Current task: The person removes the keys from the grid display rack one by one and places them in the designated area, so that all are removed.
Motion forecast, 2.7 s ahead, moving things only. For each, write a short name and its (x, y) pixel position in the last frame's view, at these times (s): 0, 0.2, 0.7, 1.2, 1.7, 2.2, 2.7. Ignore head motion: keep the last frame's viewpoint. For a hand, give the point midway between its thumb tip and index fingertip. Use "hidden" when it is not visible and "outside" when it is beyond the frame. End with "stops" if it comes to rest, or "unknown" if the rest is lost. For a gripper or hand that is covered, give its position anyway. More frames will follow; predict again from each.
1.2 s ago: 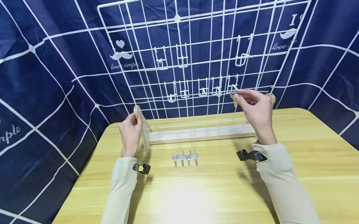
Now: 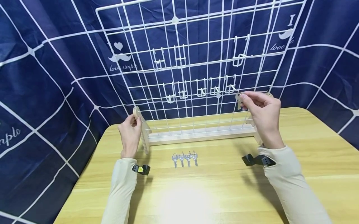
silver key: (239, 101) (241, 101) (224, 123) (212, 146) (205, 155) (202, 158) (201, 157)
right hand: (247, 94) (249, 97) (232, 119) (217, 143) (210, 154) stops

